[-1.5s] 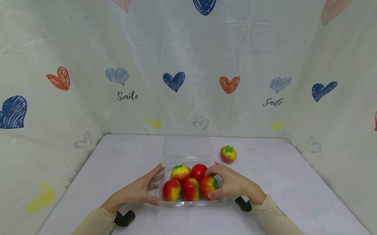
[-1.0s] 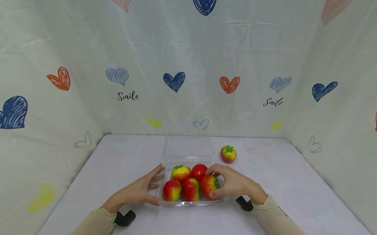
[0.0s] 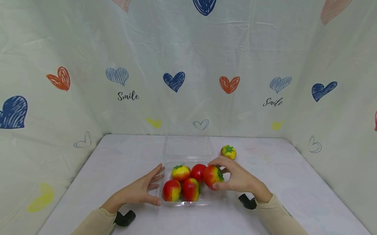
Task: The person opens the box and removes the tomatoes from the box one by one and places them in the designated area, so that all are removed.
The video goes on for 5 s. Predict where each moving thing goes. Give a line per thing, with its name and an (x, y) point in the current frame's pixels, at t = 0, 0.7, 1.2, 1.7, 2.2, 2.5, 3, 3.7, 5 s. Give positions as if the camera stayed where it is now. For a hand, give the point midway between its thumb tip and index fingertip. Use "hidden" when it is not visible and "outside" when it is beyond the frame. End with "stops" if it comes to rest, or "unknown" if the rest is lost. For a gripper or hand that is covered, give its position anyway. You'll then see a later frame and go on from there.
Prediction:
red and yellow tomato: (213, 177) (216, 171) (219, 167) (223, 162) (228, 157) (232, 153) (240, 149) (245, 149) (245, 152)
right hand: (209, 177) (214, 172) (216, 169) (220, 162) (224, 157) (228, 153) (237, 148) (243, 148) (243, 150)

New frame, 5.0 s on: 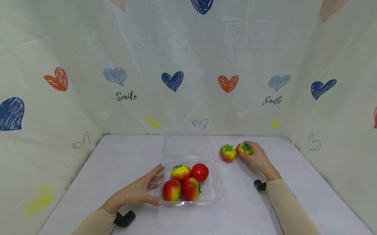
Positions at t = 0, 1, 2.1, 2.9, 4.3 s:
right hand: (242, 149) (241, 149) (239, 145) (223, 147) (202, 166)

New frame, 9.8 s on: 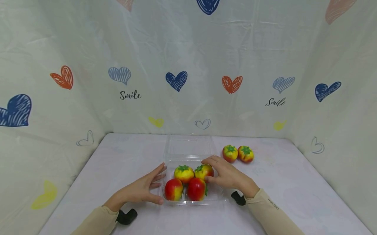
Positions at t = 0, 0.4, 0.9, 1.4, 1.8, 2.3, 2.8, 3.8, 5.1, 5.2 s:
red and yellow tomato: (204, 173) (204, 174) (204, 174) (204, 173) (205, 173) (205, 173) (207, 171) (210, 166) (214, 161) (215, 160)
right hand: (202, 173) (204, 175) (203, 176) (203, 176) (204, 176) (205, 175) (207, 173) (210, 168) (214, 163) (215, 163)

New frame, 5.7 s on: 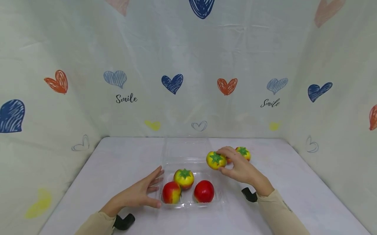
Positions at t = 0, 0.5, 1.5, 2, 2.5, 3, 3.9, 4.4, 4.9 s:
red and yellow tomato: (216, 160) (223, 158) (235, 151) (241, 147) (247, 146) (252, 145) (258, 147) (258, 150) (258, 152)
right hand: (216, 163) (222, 161) (236, 153) (242, 149) (249, 147) (254, 146) (260, 148) (260, 150) (260, 152)

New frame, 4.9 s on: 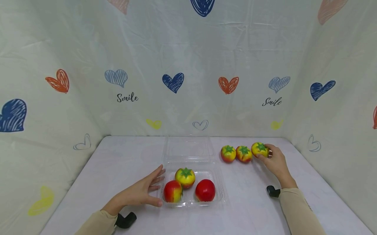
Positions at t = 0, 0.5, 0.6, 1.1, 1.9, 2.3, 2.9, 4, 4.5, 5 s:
right hand: (262, 151) (262, 153) (261, 153) (260, 154) (260, 155) (260, 155) (260, 154) (257, 147) (244, 149) (232, 152)

